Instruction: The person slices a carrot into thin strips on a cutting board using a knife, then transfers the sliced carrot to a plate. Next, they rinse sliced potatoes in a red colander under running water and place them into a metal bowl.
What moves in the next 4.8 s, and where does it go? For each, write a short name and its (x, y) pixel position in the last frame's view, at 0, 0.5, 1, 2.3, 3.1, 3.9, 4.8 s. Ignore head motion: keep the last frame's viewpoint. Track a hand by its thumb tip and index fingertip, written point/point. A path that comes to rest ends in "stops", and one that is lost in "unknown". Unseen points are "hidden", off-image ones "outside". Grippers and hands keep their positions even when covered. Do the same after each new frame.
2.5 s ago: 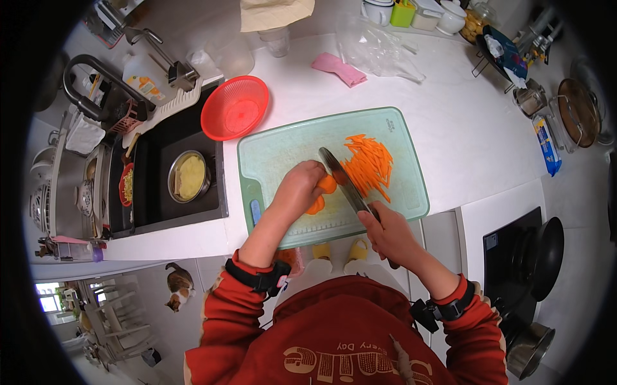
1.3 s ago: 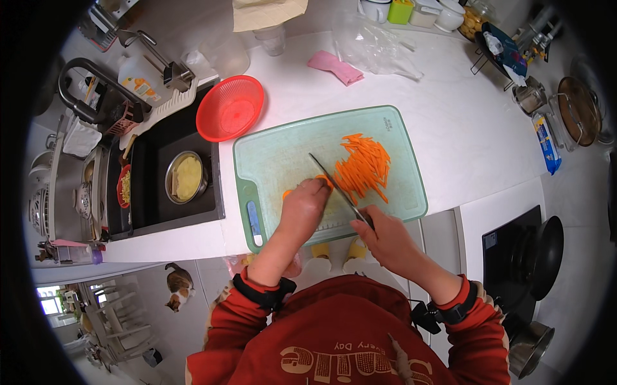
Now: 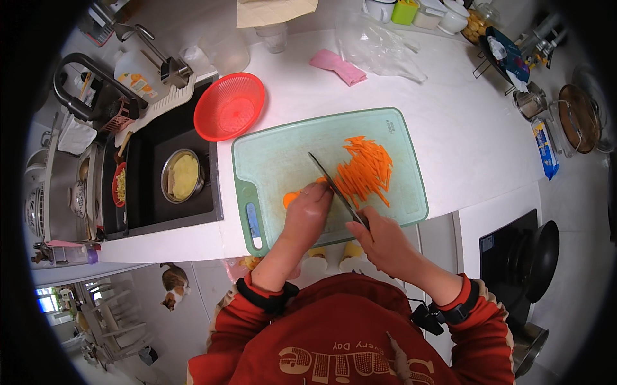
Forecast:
kitchen knife: (339, 193) (336, 182) (338, 194) (330, 190) (338, 176) (325, 183) (327, 194)
stack of carrot slices: (322, 183) (321, 183) (321, 182) (319, 186) (319, 188) (319, 205) (319, 205)
right hand: (352, 222)/(358, 218) (344, 207)/(354, 213) (347, 218)/(357, 219) (340, 218)/(349, 214) (347, 201)/(356, 206) (333, 210)/(344, 214) (337, 222)/(347, 219)

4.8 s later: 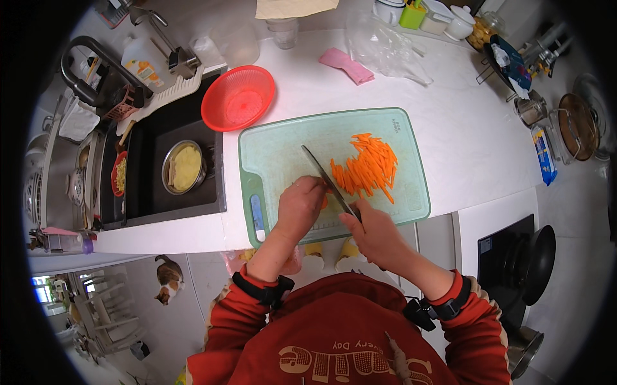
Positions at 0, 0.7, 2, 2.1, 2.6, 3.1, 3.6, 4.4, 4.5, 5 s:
kitchen knife: (334, 188) (331, 181) (340, 179) (339, 178) (340, 178) (342, 177) (344, 180) (346, 184) (346, 183) (342, 180)
stack of carrot slices: (325, 200) (325, 200) (307, 199) (308, 199) (308, 199) (313, 179) (319, 178) (328, 177) stops
left hand: (320, 196)/(325, 190) (319, 196)/(325, 191) (299, 213)/(298, 189) (302, 216)/(301, 189) (300, 215)/(303, 188) (308, 186)/(318, 164) (319, 189)/(318, 163) (322, 191)/(330, 184) stops
right hand: (343, 215)/(352, 214) (344, 208)/(349, 205) (350, 200)/(357, 209) (350, 200)/(359, 210) (349, 199)/(360, 211) (353, 196)/(360, 209) (353, 202)/(361, 213) (356, 206)/(363, 209) (355, 207)/(361, 207) (350, 204)/(358, 206)

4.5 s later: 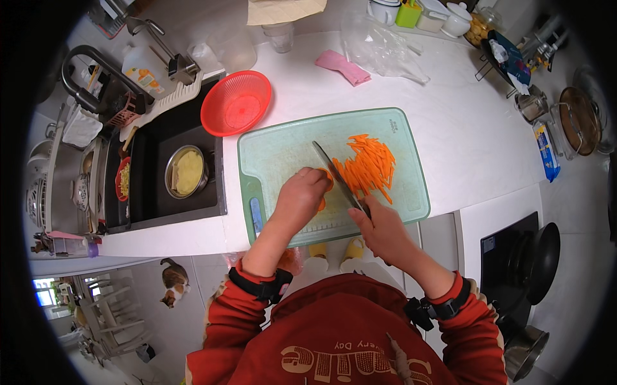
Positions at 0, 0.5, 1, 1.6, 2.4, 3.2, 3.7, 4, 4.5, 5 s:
kitchen knife: (343, 184) (339, 182) (337, 183) (334, 175) (332, 179) (329, 178) (324, 176) (327, 176) (323, 179) (325, 186)
stack of carrot slices: (327, 179) (326, 178) (323, 175) (324, 179) (324, 180) (321, 181) (322, 203) stops
right hand: (352, 208)/(358, 207) (348, 205)/(356, 207) (346, 207)/(353, 208) (343, 198)/(350, 203) (342, 202)/(348, 201) (340, 202)/(348, 206) (329, 200)/(342, 201) (334, 201)/(345, 205) (330, 200)/(341, 203) (335, 210)/(343, 207)

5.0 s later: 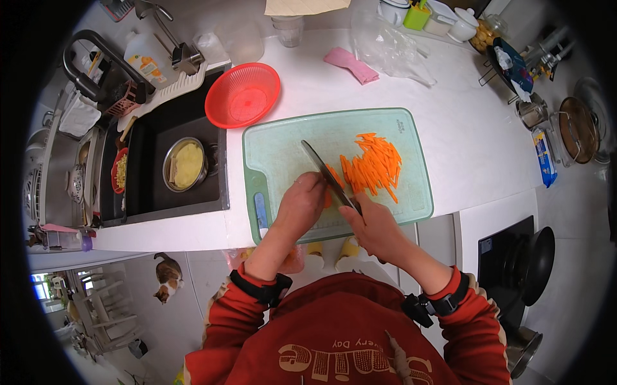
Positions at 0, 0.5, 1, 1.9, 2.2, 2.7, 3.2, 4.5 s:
kitchen knife: (334, 183) (332, 170) (332, 179) (338, 164) (328, 179) (330, 181) (332, 180) (331, 186)
stack of carrot slices: (328, 196) (325, 194) (325, 197) (321, 197) (314, 198) (318, 196) stops
left hand: (321, 194)/(327, 184) (319, 191)/(325, 183) (316, 195)/(322, 185) (312, 188)/(313, 177) (310, 212)/(304, 183) (319, 208)/(313, 175) (324, 210)/(312, 177) (315, 209)/(324, 201)
right hand: (343, 207)/(350, 205) (343, 192)/(349, 200) (344, 204)/(349, 204) (349, 188)/(354, 197) (341, 199)/(347, 198) (346, 204)/(350, 200) (347, 203)/(352, 200) (344, 213)/(348, 206)

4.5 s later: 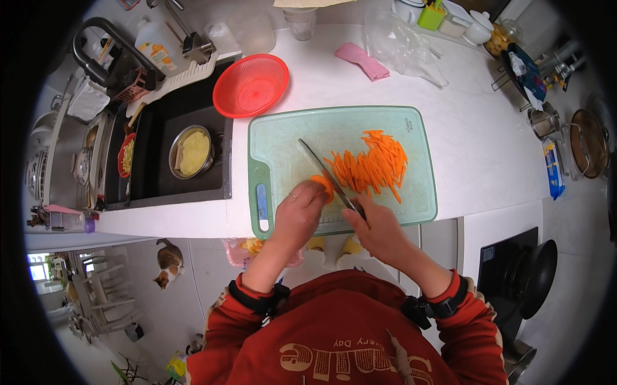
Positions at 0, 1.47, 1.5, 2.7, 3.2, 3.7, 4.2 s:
kitchen knife: (334, 181) (331, 189) (330, 188) (326, 180) (322, 187) (327, 193) (324, 183)
right hand: (345, 210)/(350, 203) (344, 220)/(353, 216) (342, 219)/(352, 215) (341, 212)/(349, 208) (332, 215)/(344, 212) (339, 226)/(348, 223) (335, 212)/(343, 208)

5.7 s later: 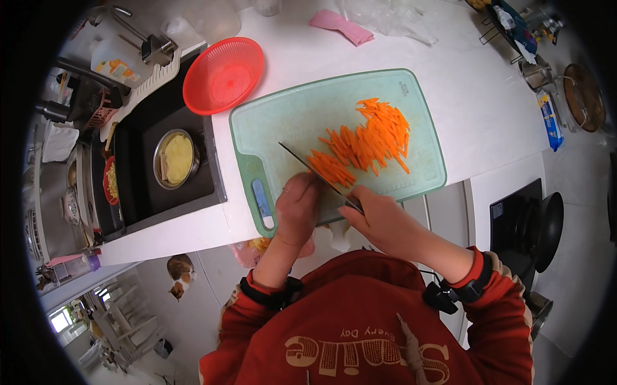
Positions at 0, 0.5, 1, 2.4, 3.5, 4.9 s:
kitchen knife: (326, 182) (330, 171) (329, 186) (327, 169) (363, 166) (404, 145)
pile of carrot strips: (372, 139) (372, 139) (372, 139) (374, 141) (371, 127) (364, 125)
left hand: (314, 192)/(321, 183) (314, 194)/(321, 183) (315, 195)/(319, 185) (304, 185)/(303, 180) (346, 160)/(325, 113) (329, 120)/(288, 94)
right hand: (345, 209)/(353, 203) (350, 205)/(354, 193) (352, 223)/(357, 211) (347, 196)/(350, 194) (385, 193)/(396, 172) (441, 169)/(446, 148)

